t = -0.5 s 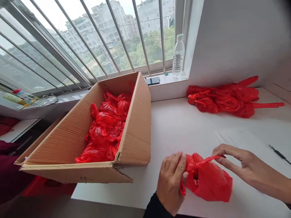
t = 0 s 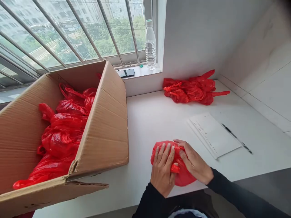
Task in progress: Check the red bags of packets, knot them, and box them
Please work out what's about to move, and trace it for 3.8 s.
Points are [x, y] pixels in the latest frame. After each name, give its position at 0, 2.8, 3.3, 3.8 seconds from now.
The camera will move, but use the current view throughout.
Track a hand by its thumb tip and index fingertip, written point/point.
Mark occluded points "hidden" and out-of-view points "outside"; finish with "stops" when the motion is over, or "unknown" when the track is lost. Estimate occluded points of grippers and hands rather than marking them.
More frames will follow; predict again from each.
red plastic bag of packets: [175, 162] [68, 122] stops
red plastic bag of packets: [178, 94] [173, 90] [174, 86] [180, 103]
right hand: [180, 150]/[176, 146] [171, 80]/[172, 78] [172, 73]/[174, 71] [179, 96]/[178, 99]

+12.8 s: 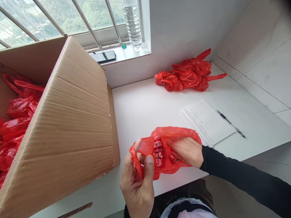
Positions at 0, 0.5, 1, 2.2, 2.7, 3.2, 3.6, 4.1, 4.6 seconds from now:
red plastic bag of packets: [166, 151] [168, 153] [168, 153] [174, 160] [177, 187] [184, 185] [189, 175] [170, 166] [166, 177]
left hand: [150, 158]/[138, 141] [152, 159]/[140, 142] [152, 159]/[140, 141] [144, 185]/[152, 172] unknown

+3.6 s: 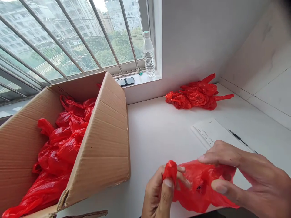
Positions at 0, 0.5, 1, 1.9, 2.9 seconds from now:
red plastic bag of packets: [200, 185] [183, 176] [180, 185] [182, 182] [173, 171]
left hand: [171, 177]/[185, 187] [180, 177]/[174, 160] unknown
right hand: [211, 187]/[200, 165] [208, 185]/[197, 180] [198, 184]/[191, 181] [180, 164]/[180, 172] [179, 166]/[173, 154]

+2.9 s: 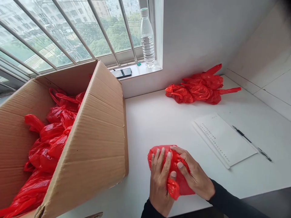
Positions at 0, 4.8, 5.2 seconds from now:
red plastic bag of packets: [182, 94] [174, 116] [171, 144]
left hand: [171, 172]/[170, 155] [158, 161]/[162, 155] [164, 155]/[170, 149]
right hand: [178, 164]/[172, 152] [179, 124]/[175, 121] [181, 157]/[176, 156]

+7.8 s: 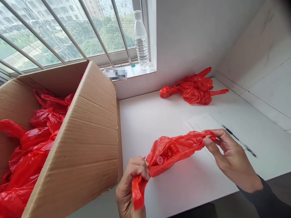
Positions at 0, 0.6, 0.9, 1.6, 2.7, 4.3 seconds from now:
red plastic bag of packets: [170, 154] [170, 159] [168, 157] [173, 157] [171, 162] [171, 164]
left hand: [144, 177]/[148, 183] [153, 174]/[162, 174] [153, 175]/[161, 175] [158, 172]/[154, 180] [135, 163]/[151, 167] [131, 169]/[142, 154]
right hand: [204, 139]/[206, 139] [165, 155]/[172, 167] [170, 151]/[167, 142] unknown

